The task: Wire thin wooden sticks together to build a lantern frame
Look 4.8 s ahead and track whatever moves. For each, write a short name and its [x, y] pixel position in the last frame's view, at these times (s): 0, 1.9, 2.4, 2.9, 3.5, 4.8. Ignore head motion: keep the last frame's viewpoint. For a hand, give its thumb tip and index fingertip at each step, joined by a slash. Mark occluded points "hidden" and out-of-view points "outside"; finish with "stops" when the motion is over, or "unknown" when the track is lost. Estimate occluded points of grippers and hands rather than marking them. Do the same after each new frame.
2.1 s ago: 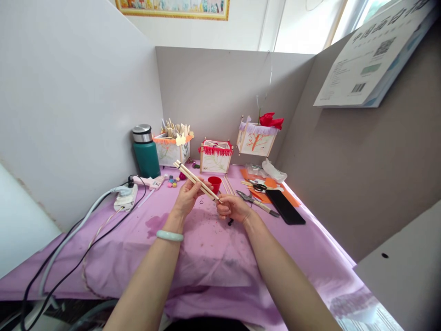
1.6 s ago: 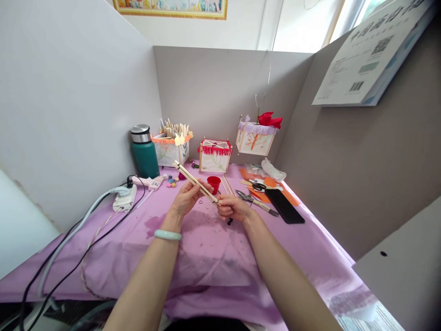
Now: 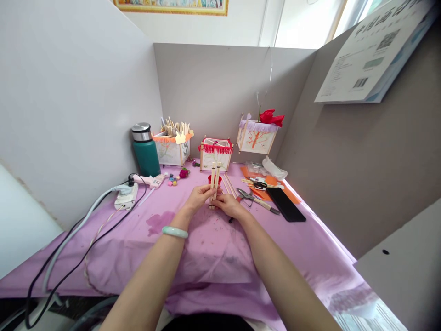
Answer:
left hand: [218, 190]/[220, 186] [217, 168]/[220, 168] stops

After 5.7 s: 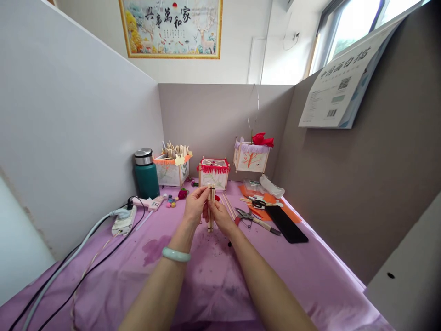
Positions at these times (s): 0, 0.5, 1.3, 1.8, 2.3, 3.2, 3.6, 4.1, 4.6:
left hand: [211, 190]/[212, 188] [213, 194]/[214, 190] [214, 190]/[214, 192] [212, 190]/[213, 192] [212, 190]/[213, 194] [219, 188]/[219, 191] stops

